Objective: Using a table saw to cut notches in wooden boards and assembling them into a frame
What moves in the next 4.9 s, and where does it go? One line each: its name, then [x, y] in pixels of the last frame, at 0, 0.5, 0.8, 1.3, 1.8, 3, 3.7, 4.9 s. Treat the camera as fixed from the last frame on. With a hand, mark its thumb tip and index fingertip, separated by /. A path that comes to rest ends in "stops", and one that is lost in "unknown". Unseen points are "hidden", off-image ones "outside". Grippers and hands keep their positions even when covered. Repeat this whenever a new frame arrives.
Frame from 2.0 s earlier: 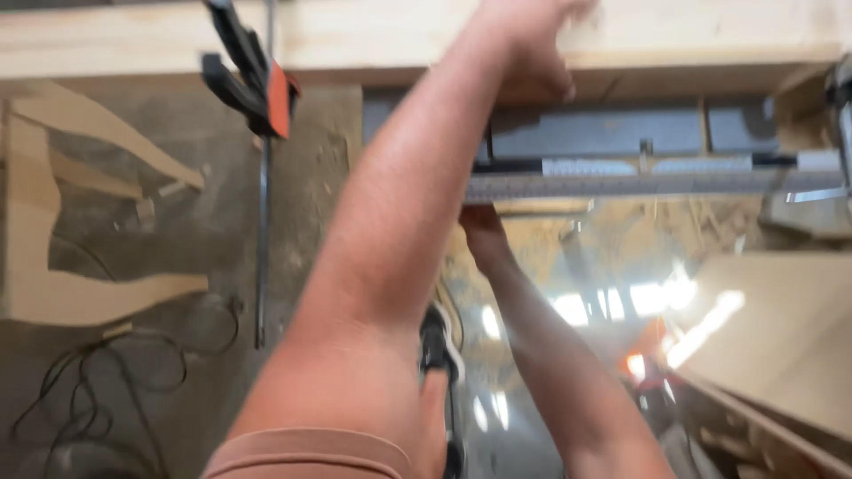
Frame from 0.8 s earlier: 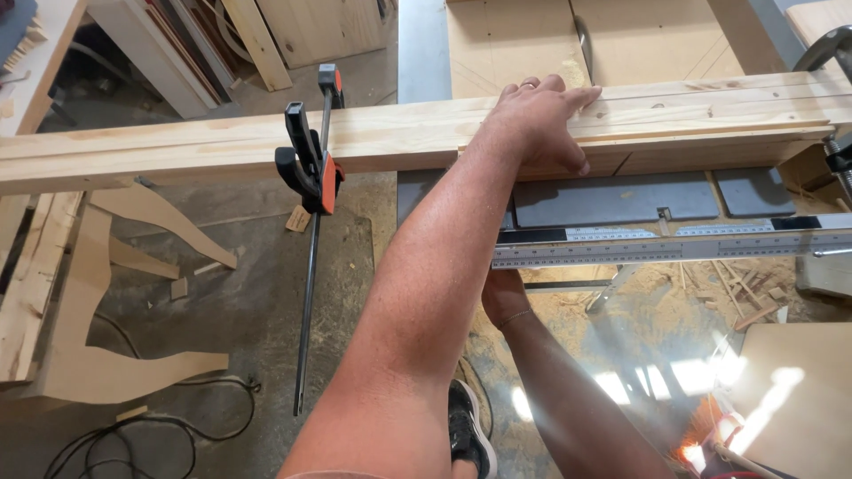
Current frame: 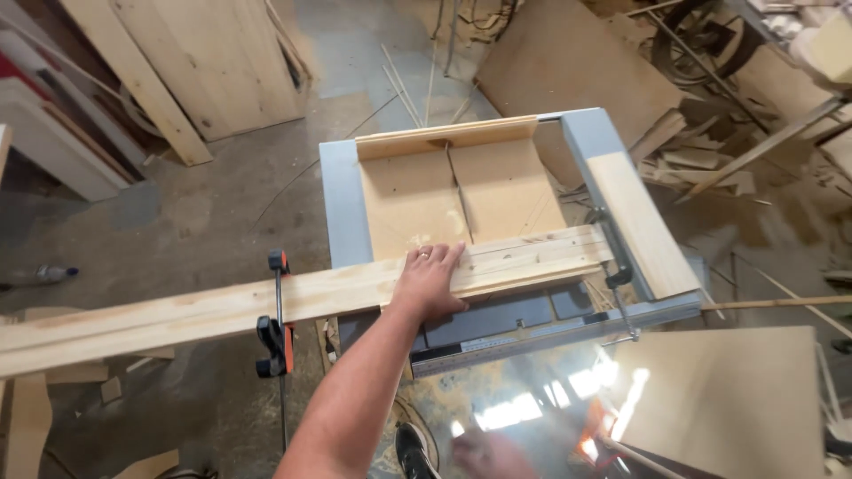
clamped bundle of long pine boards: [333, 291] [328, 285] [339, 279] [345, 267] [335, 271] [352, 249] [354, 245] [352, 252]
wooden crosscut sled: [462, 206] [458, 205] [461, 204] [464, 199] [459, 200] [459, 184] stops
left hand: [468, 309]/[463, 244] [468, 310]/[461, 246] [473, 307]/[462, 244] [459, 306]/[459, 246] [440, 307]/[449, 260] [433, 274]/[436, 229] [434, 268]/[435, 221] [402, 243]/[376, 245]
right hand: [454, 449]/[451, 438] [523, 304]/[507, 251] [526, 297]/[506, 260] [526, 289]/[508, 253] [530, 286]/[508, 249] [530, 253]/[514, 216] stops

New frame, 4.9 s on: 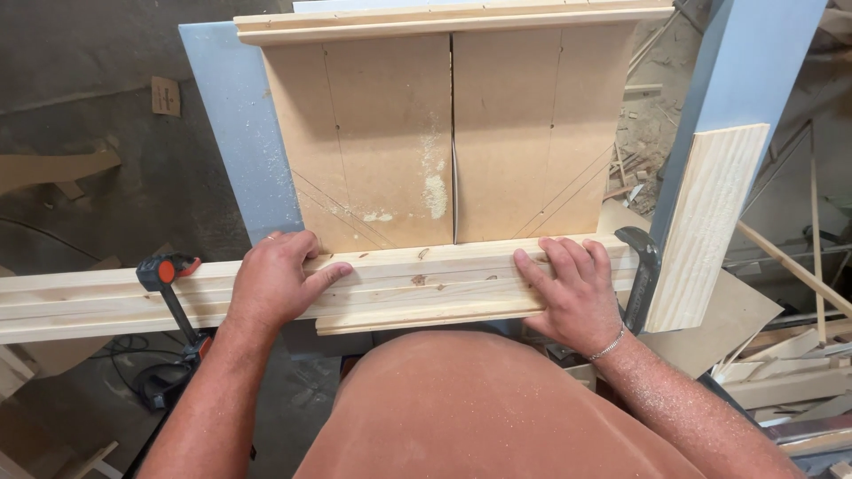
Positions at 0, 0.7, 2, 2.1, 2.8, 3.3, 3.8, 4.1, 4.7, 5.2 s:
clamped bundle of long pine boards: [273, 290] [273, 287] [270, 287] [271, 289] [258, 296] [245, 269] [237, 243] [233, 223] [210, 156] [201, 115]
wooden crosscut sled: [454, 157] [453, 156] [452, 154] [452, 155] [447, 165] [442, 136] [442, 109] [440, 90] [432, 18] outside
left hand: [346, 268]/[309, 264] [345, 270]/[314, 263] [347, 268]/[314, 260] [351, 270]/[316, 265] [382, 303]/[397, 263] [376, 288]/[389, 237] [377, 265]/[390, 214] [382, 251]/[390, 193] [381, 198]/[385, 120] [380, 166]/[381, 74]
right hand: [517, 297]/[514, 254] [519, 296]/[513, 254] [510, 297]/[512, 252] [509, 298]/[514, 253] [517, 302]/[512, 255] [520, 281]/[513, 229] [513, 260]/[513, 202] [515, 247]/[516, 185] [520, 191]/[520, 114] [523, 153]/[525, 60]

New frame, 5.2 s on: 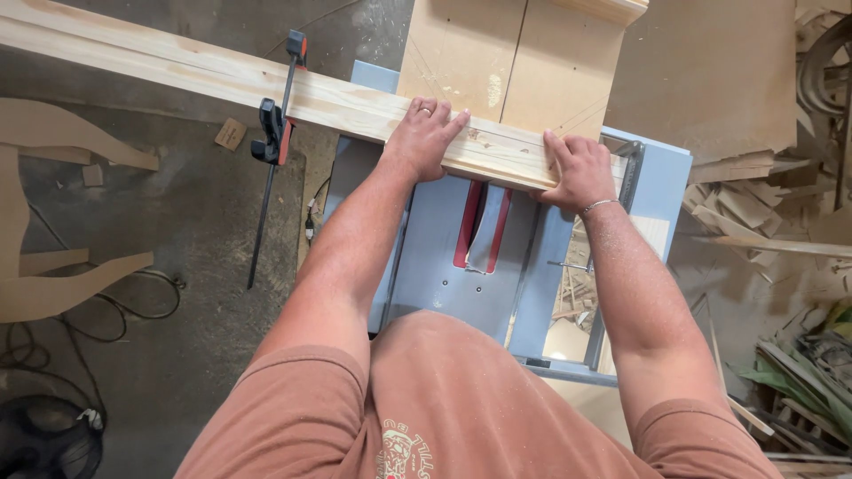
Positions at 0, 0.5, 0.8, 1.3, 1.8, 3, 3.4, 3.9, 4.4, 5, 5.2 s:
clamped bundle of long pine boards: [342, 106] [342, 128] [332, 178] [318, 253] [320, 259] [358, 117] [364, 95] [349, 177] [337, 240] [348, 230] [349, 230]
wooden crosscut sled: [511, 69] [511, 87] [504, 130] [487, 201] [485, 203] [507, 108] [509, 98] [502, 138] [490, 185] stops
left hand: [441, 174]/[466, 115] [438, 197]/[461, 137] [428, 242]/[452, 186] [410, 303]/[436, 257] [403, 309]/[431, 257] [436, 179]/[460, 118] [441, 159]/[464, 97] [424, 234]/[449, 177] [411, 292]/[436, 237] [382, 237]/[366, 226] [381, 231]/[359, 221]
right hand: [533, 194]/[546, 134] [530, 215]/[541, 154] [524, 259]/[532, 201] [515, 325]/[517, 270] [514, 330]/[516, 275] [535, 202]/[547, 143] [536, 183]/[550, 121] [528, 256]/[533, 196] [518, 312]/[520, 257] [506, 300]/[520, 255] [511, 299]/[520, 254]

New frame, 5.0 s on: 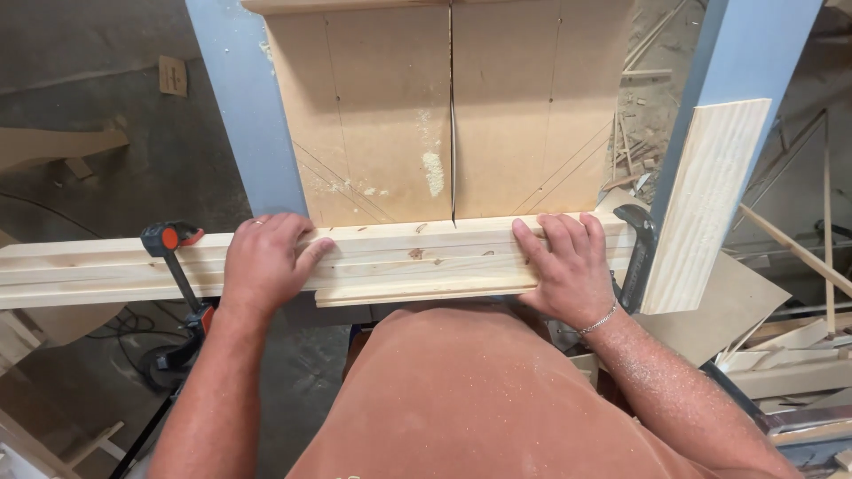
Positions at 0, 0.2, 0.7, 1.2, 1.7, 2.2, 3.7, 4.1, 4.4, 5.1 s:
clamped bundle of long pine boards: [277, 261] [276, 262] [277, 260] [278, 260] [269, 263] [258, 253] [215, 127] [258, 254] [272, 268] [272, 268]
wooden crosscut sled: [453, 126] [451, 125] [450, 125] [450, 123] [450, 127] [446, 110] outside [448, 105] [449, 133] [449, 136]
left hand: [330, 244]/[308, 230] [322, 241]/[295, 230] [314, 239]/[300, 230] [314, 237]/[306, 227] [389, 302]/[384, 232] [370, 271]/[388, 219] [361, 171]/[372, 80] [373, 276]/[388, 217] [375, 285]/[392, 239] [355, 276]/[326, 234]
right hand: [506, 279]/[514, 226] [512, 275]/[514, 224] [512, 274]/[515, 223] [510, 274]/[516, 223] [507, 276]/[518, 222] [522, 270]/[519, 206] [529, 159]/[531, 69] [522, 264]/[521, 201] [511, 281]/[516, 228] [505, 284]/[515, 231]

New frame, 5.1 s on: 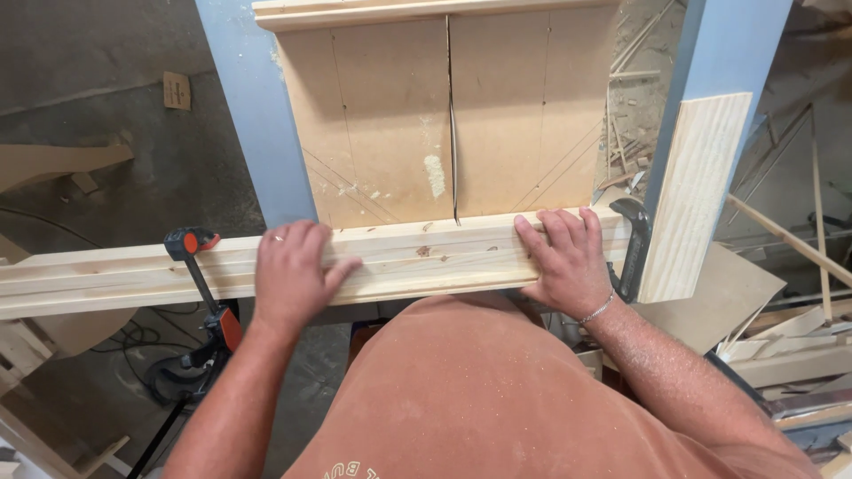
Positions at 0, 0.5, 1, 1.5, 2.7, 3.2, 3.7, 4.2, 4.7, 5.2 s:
clamped bundle of long pine boards: [286, 263] [288, 264] [288, 263] [287, 262] [251, 203] [235, 129] [251, 207] [288, 276] [290, 265] [287, 265]
wooden crosscut sled: [451, 133] [450, 133] [451, 132] [450, 131] [446, 55] [443, 26] [449, 67] [453, 143] [452, 135] [452, 133]
left hand: [365, 270]/[336, 230] [348, 247]/[325, 232] [345, 245]/[328, 233] [347, 247]/[330, 236] [358, 225]/[379, 164] [355, 168]/[367, 79] [364, 231]/[381, 165] [374, 295]/[367, 239] [336, 242]/[320, 233] [335, 240]/[319, 230]
right hand: [509, 275]/[517, 222] [510, 273]/[516, 220] [506, 275]/[515, 220] [508, 273]/[515, 218] [526, 213]/[521, 142] [519, 152]/[524, 62] [529, 215]/[523, 142] [521, 281]/[517, 229] [505, 278]/[517, 223] [510, 277]/[518, 221]

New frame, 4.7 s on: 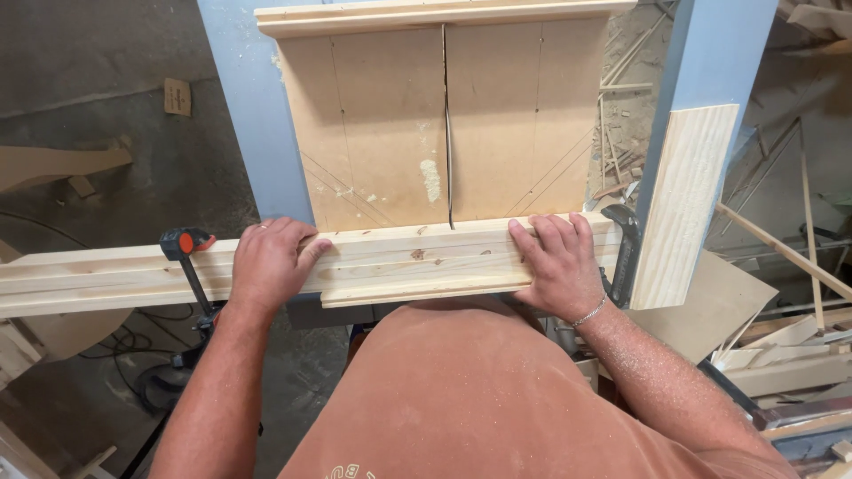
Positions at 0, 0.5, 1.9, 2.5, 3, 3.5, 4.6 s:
clamped bundle of long pine boards: [282, 266] [279, 266] [264, 254] [236, 155] [235, 141] [268, 263] [279, 261]
wooden crosscut sled: [446, 138] [446, 137] [442, 118] [440, 29] [441, 18] [446, 125] [445, 130]
left hand: [329, 244]/[314, 235] [329, 242]/[312, 232] [364, 279]/[381, 218] [357, 192]/[370, 109] [358, 180]/[366, 91] [372, 285]/[383, 223] [311, 275]/[314, 227]
right hand: [498, 281]/[510, 225] [503, 280]/[511, 223] [507, 264]/[514, 206] [516, 174]/[523, 94] [519, 164]/[520, 83] [523, 271]/[514, 209] [503, 273]/[514, 217]

